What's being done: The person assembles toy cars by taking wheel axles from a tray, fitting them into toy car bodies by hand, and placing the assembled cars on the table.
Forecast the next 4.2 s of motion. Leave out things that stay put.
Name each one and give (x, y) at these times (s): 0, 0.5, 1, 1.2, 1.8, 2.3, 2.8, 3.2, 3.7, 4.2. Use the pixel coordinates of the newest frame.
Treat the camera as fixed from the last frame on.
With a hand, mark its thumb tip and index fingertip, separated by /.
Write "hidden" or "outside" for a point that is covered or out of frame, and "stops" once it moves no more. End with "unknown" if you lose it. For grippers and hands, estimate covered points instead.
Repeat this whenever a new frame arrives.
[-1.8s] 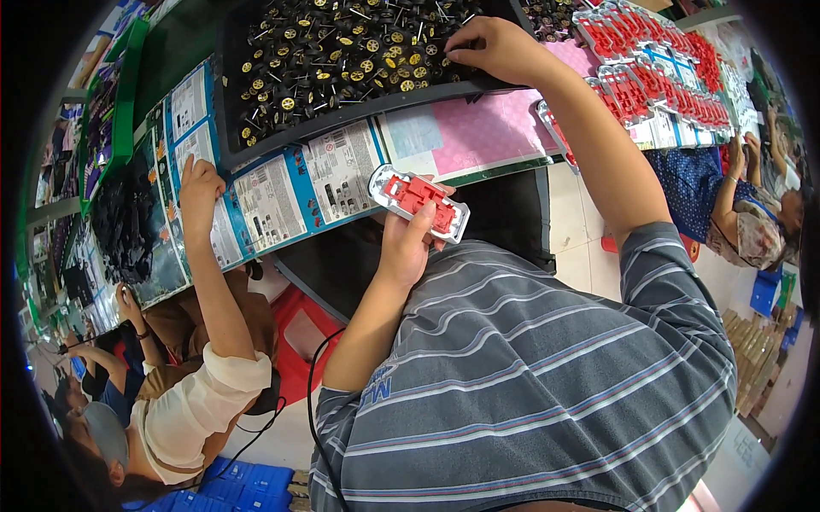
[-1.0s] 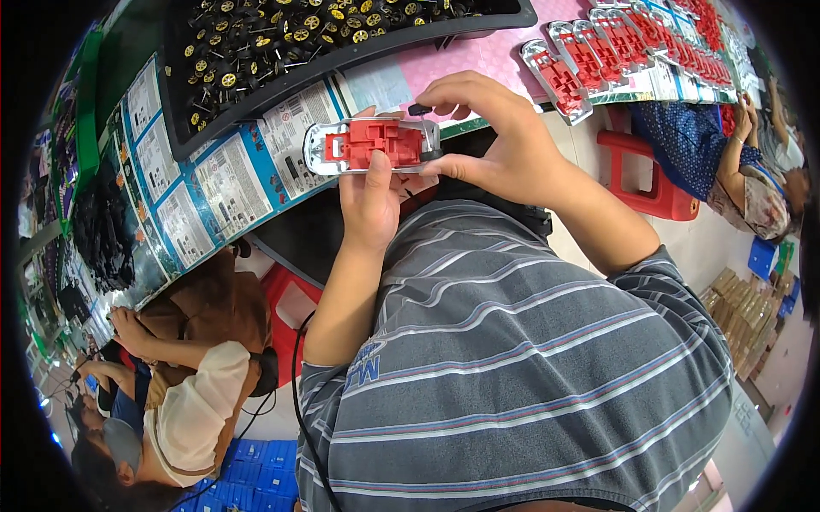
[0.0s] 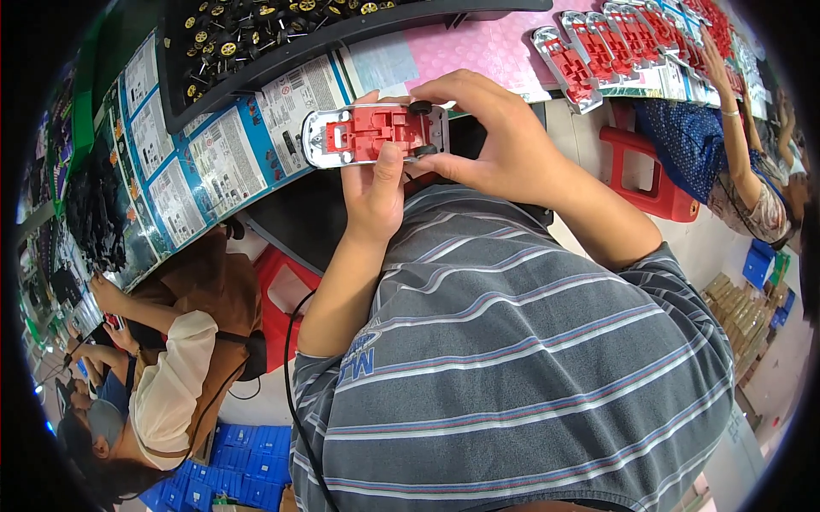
silver toy car body with red interior: (375, 134) (403, 117) (399, 139) (392, 144) (374, 128) (372, 139) (367, 136) (354, 151) (376, 142) (371, 138)
axle with black wheels: (422, 129) (376, 115) (367, 122) (360, 129) (329, 122) (329, 135) (324, 130) (312, 143) (335, 129) (330, 127)
axle with black wheels: hidden hidden hidden outside (426, 128) (415, 138) outside hidden hidden hidden
axle with black wheels: hidden hidden hidden hidden hidden hidden hidden hidden outside (554, 12)
left hand: (388, 144)/(376, 95) (438, 154)/(442, 141) (414, 148)/(407, 109) (406, 150)/(400, 112) (375, 138)/(379, 92) (382, 148)/(369, 102) (371, 143)/(372, 103) (370, 156)/(354, 114) (391, 146)/(380, 108) (380, 138)/(377, 104)
right hand: (433, 163)/(417, 100) (383, 154)/(372, 88) outside outside (436, 162)/(430, 100) (428, 170)/(409, 113) outside outside outside (562, 35)/(557, 15)

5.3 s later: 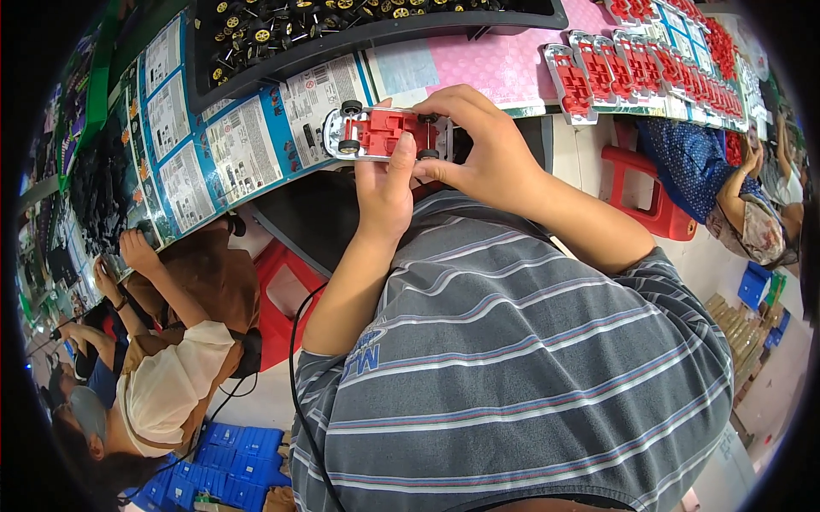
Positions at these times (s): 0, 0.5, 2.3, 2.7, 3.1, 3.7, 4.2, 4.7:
silver toy car body with red interior: (387, 134) (372, 130) (113, 219) (106, 263) (103, 305) stops
silver toy car body with red interior: (570, 83) (570, 83) (551, 74) (568, 76) (568, 72) (565, 72) (563, 68) (571, 71)
axle with black wheels: (350, 127) (331, 123) hidden hidden hidden hidden hidden hidden
axle with black wheels: (428, 133) (411, 131) hidden hidden hidden hidden hidden hidden
left hand: (402, 137)/(391, 105) (376, 132)/(374, 99) (148, 209)/(146, 193) (131, 364)/(122, 363) (182, 481)/(175, 490) (208, 228)/(211, 223) (96, 277)/(97, 273) (101, 281)/(101, 288)
right hand: (422, 171)/(419, 113) (436, 161)/(435, 95) (559, 100)/(561, 67) (567, 97)/(570, 66) (569, 90)/(570, 56) stops

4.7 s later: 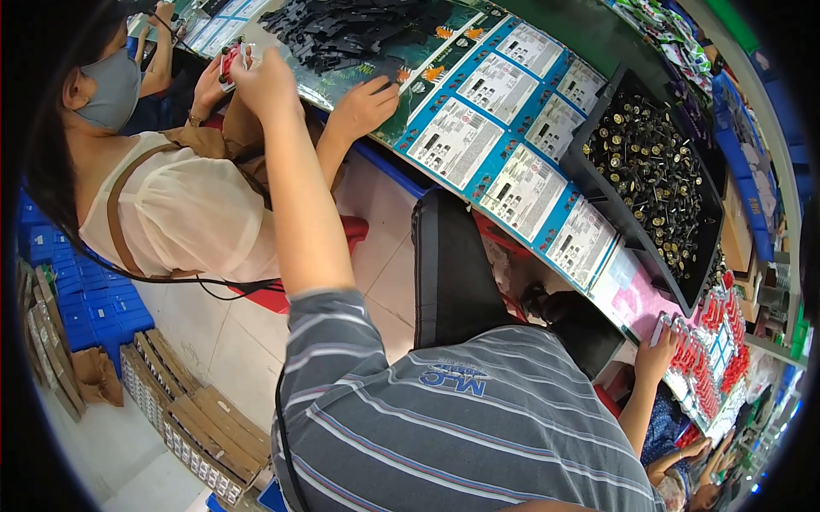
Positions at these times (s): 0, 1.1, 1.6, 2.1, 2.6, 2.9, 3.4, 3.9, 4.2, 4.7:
silver toy car body with red interior: (660, 332) (624, 327) (573, 285) (572, 276) (565, 263) (571, 266) (576, 270) (567, 265) (602, 278) (614, 300)
axle with black wheels: hidden hidden hidden hidden hidden hidden (675, 222) (679, 242) (593, 297) (585, 296)
left hand: (272, 50)/(253, 53) (616, 336)/(621, 313) (582, 283)/(585, 278) (581, 275)/(582, 268) (562, 251)/(566, 243) (569, 254)/(570, 255) (585, 261)/(583, 265) (565, 251)/(568, 245) (600, 275)/(599, 249) (608, 310)/(610, 269)
right hand: (652, 341)/(668, 323) (620, 343)/(633, 320) (617, 335)/(629, 318) (613, 332)/(623, 317) (674, 287)/(684, 277) (683, 236)/(691, 226) (676, 229)/(683, 216) (690, 260)/(694, 250) (615, 327)/(642, 299) (602, 333)/(633, 301)

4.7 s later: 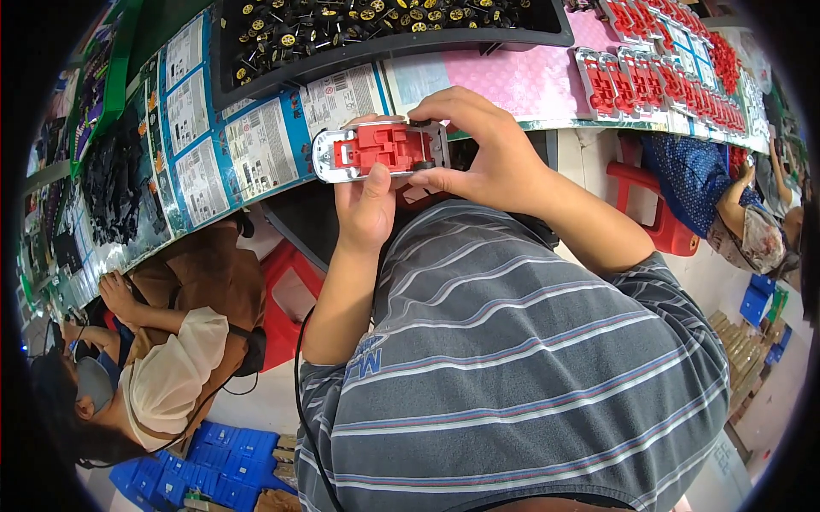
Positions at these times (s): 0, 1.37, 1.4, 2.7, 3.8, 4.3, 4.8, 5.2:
silver toy car body with red interior: (381, 150) (382, 150) (381, 149) (362, 116) stops
axle with black wheels: (422, 143) (426, 143) (426, 144) (510, 74) (487, 108) (459, 130) (454, 134) (454, 137)
axle with black wheels: hidden hidden hidden (576, 3) (520, 108) (498, 122) (489, 125) (488, 129)
left hand: (380, 168)/(372, 115) (388, 163)/(374, 116) (388, 162)/(373, 115) (364, 116)/(363, 104) (496, 129)/(504, 84) (475, 155)/(466, 101) (467, 161)/(458, 106) (464, 164)/(456, 109)
right hand: (425, 184)/(413, 121) (427, 177)/(415, 117) (427, 176)/(414, 117) outside/(590, 6) (518, 131)/(515, 80) (500, 162)/(496, 93) (493, 166)/(488, 96) (490, 168)/(486, 100)

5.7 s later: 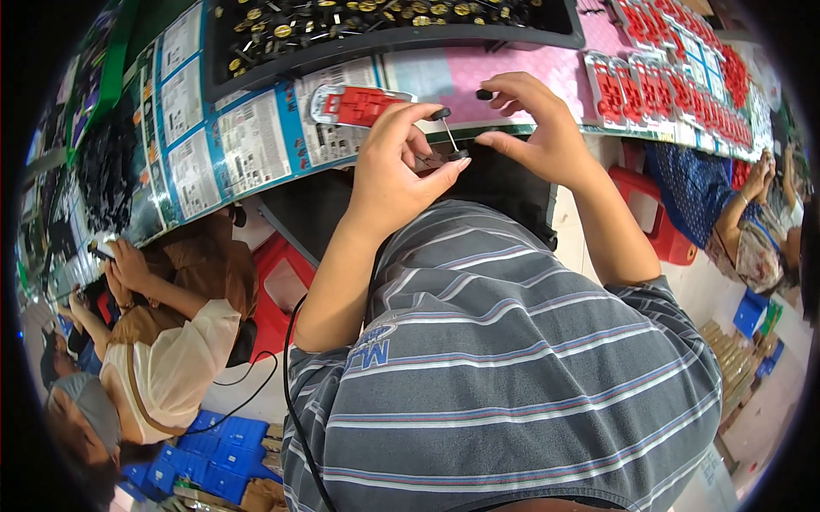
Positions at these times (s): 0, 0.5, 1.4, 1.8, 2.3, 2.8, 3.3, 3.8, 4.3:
silver toy car body with red interior: (364, 108) (364, 108) (364, 108) (366, 96) (398, 127) (427, 132) (415, 140) (407, 136) (408, 137)
axle with black wheels: (450, 134) (463, 144) (552, 93) (536, 81) (495, 90) (409, 123) (381, 116) (366, 117) (368, 117)
axle with black wheels: (486, 115) (531, 91) (531, 91) (531, 91) (531, 91) (531, 91) (526, 92) (446, 146) (442, 149)
left hand: (460, 167)/(439, 115) (462, 184)/(441, 135) (377, 156)/(366, 140) (372, 97)/(371, 112) (394, 129)/(377, 115) (442, 155)/(415, 124) (410, 142)/(402, 127) (404, 140)/(389, 120) (403, 143)/(392, 123)
right hand: (487, 138)/(485, 87) (461, 158)/(433, 126) (550, 105)/(565, 90) (530, 86)/(547, 76) (490, 106)/(508, 77) (402, 154)/(420, 100) (518, 108)/(516, 77) (433, 178)/(447, 115) (437, 199)/(448, 120)

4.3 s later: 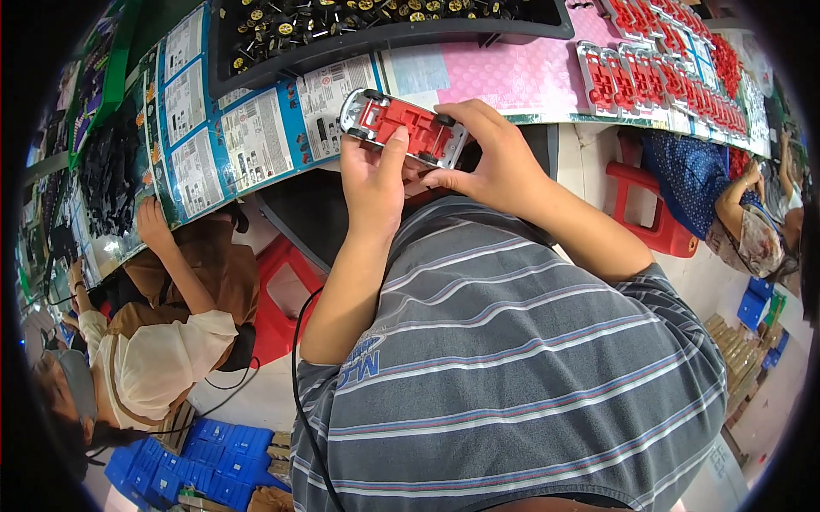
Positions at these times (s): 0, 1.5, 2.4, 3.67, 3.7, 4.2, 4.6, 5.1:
silver toy car body with red interior: (402, 129) (200, 143) (194, 156) hidden hidden hidden hidden hidden
silver toy car body with red interior: (596, 78) (596, 78) (596, 78) (586, 78) (586, 81) (429, 119) (404, 127) (418, 117)
axle with black wheels: (365, 114) (176, 139) hidden hidden hidden hidden hidden hidden
axle with black wheels: (436, 140) (208, 145) hidden hidden hidden hidden hidden hidden
axle with black wheels: hidden hidden hidden hidden hidden hidden outside (451, 105)
left hand: (398, 134)/(387, 116) (185, 141)/(195, 140) (284, 194)/(284, 202) (489, 135)/(483, 118) (504, 137)/(496, 113) (443, 116)/(441, 94) (421, 126)/(409, 99) (444, 128)/(433, 96)
right hand: (432, 187)/(440, 110) (481, 85)/(481, 76) (477, 94)/(472, 78) (587, 96)/(595, 72) (587, 102)/(594, 77) outside outside (444, 144)/(453, 78)

